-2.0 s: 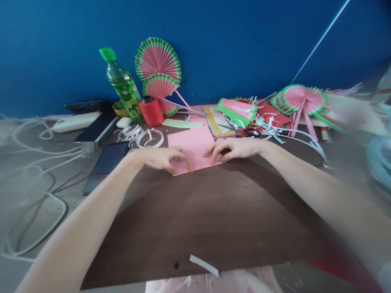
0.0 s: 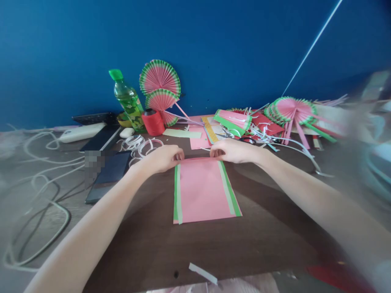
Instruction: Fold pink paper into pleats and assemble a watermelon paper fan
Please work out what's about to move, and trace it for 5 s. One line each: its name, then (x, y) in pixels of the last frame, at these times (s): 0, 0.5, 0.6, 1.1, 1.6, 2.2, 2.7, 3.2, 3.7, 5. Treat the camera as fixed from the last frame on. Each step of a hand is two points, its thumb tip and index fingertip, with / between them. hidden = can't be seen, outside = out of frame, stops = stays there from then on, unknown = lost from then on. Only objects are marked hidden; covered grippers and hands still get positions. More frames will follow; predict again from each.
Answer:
pink paper sheet with green edges: (203, 190) (203, 190) (203, 189) (204, 187) (204, 187) (203, 187) (203, 188) (204, 186) (208, 184) (197, 151)
left hand: (178, 162)/(182, 162) (177, 163)/(183, 162) (177, 163)/(182, 162) (178, 160)/(182, 161) (181, 162)/(184, 163) (185, 167)/(186, 165) (188, 169)/(188, 169) (188, 160)/(189, 161) (192, 156)/(195, 158) (189, 162)/(186, 161)
right hand: (215, 159)/(213, 161) (220, 160)/(214, 161) (220, 160)/(215, 162) (222, 156)/(213, 160) (215, 156)/(210, 160) (215, 164)/(211, 166) (211, 165)/(208, 167) (206, 157)/(203, 159) (210, 157)/(207, 156) (212, 159)/(213, 159)

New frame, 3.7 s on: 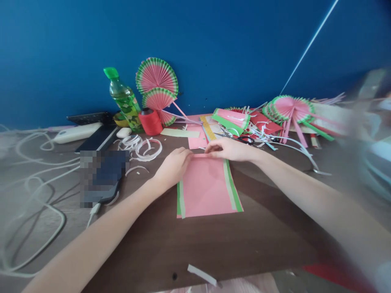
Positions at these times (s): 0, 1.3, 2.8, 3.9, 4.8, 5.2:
pink paper sheet with green edges: (206, 185) (195, 151) (195, 153) stops
left hand: (190, 156)/(193, 158) (186, 162)/(184, 161) (184, 174)/(184, 171) (181, 172)/(196, 172) (175, 173)/(193, 172) (181, 178)/(182, 168)
right hand: (209, 157)/(206, 156) (210, 159)/(211, 159) (213, 166)/(215, 163) (213, 165)/(204, 166) (216, 165)/(205, 168) (215, 163)/(210, 168)

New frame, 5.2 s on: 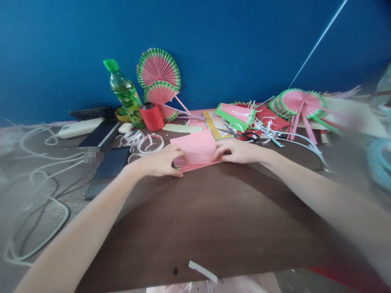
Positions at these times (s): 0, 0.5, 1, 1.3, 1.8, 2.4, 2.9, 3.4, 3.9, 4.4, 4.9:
pink paper sheet with green edges: (196, 151) (200, 146) (201, 145) (199, 137) (206, 172) (206, 179) stops
left hand: (183, 174)/(184, 163) (178, 163)/(177, 157) (178, 154)/(177, 157) (178, 137)/(177, 139) (181, 149)/(178, 151) (179, 158)/(180, 158) (179, 157)/(180, 159) (179, 158)/(180, 160) (182, 158)/(183, 162) (182, 159)/(183, 164) (181, 166)/(183, 169)
right hand: (218, 159)/(213, 164) (219, 164)/(212, 162) (221, 161)/(214, 160) (226, 129)/(215, 130) (220, 144)/(213, 141) (218, 154)/(215, 156) (221, 153)/(217, 156) (222, 154)/(215, 157) (219, 155)/(216, 159) (220, 153)/(217, 160) (225, 157)/(220, 162)

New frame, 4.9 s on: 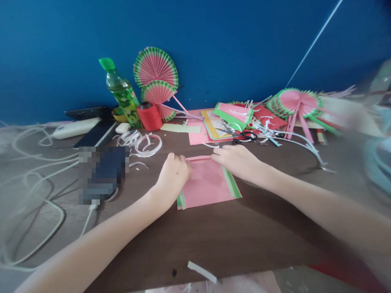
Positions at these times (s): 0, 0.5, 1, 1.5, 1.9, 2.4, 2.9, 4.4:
pink paper sheet with green edges: (205, 181) (205, 181) (205, 181) (205, 183) (203, 181) (200, 150) (201, 139) (198, 156)
left hand: (178, 166)/(181, 169) (183, 169)/(192, 158) (186, 168)/(191, 159) (184, 160)/(187, 161) (184, 157)/(190, 156) (184, 142)/(190, 138) (182, 142)/(183, 145) (188, 172)/(188, 172)
right hand: (222, 157)/(218, 162) (218, 162)/(202, 156) (215, 161)/(203, 156) (213, 155)/(210, 159) (209, 153)/(206, 155) (220, 136)/(216, 136) (220, 135)/(218, 136) (216, 165)/(222, 163)

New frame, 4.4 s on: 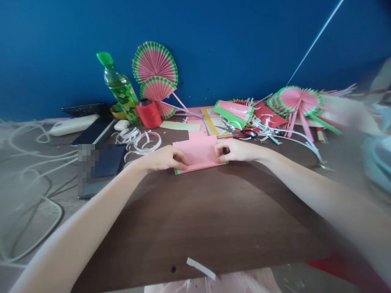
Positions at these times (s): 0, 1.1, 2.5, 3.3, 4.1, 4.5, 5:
left hand: (187, 170)/(188, 170) (187, 170)/(183, 169) (190, 172)/(184, 168) (187, 171)/(199, 168) (180, 170)/(196, 173) (190, 172)/(198, 171) (187, 153)/(191, 153)
right hand: (216, 162)/(222, 160) (215, 164)/(222, 159) (215, 165)/(222, 160) (215, 166)/(203, 165) (216, 165)/(205, 169) (214, 165)/(205, 168) (212, 154)/(209, 154)

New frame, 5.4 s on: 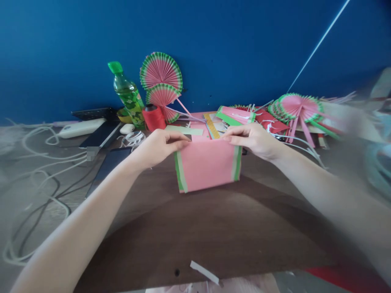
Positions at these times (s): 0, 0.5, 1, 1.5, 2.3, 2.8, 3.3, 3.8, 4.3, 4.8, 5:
pink paper sheet with green edges: (207, 165) (208, 179) (205, 179) (206, 179) (206, 178) (206, 178) stops
left hand: (189, 144)/(190, 144) (187, 159)/(189, 160) (183, 160)/(186, 161) (182, 162)/(185, 162) (181, 162)/(185, 162) (181, 162)/(185, 162) (189, 163)/(189, 167) (185, 172)/(195, 164) (189, 172)/(198, 162) (195, 163)/(195, 165) (194, 163)/(195, 165)
right hand: (222, 140)/(218, 142) (219, 157)/(216, 160) (221, 158)/(218, 158) (225, 158)/(219, 159) (225, 158)/(220, 160) (226, 159)/(220, 162) (220, 160)/(217, 163) (227, 169)/(211, 162) (225, 169)/(212, 162) (218, 162)/(216, 166) (216, 162)/(211, 161)

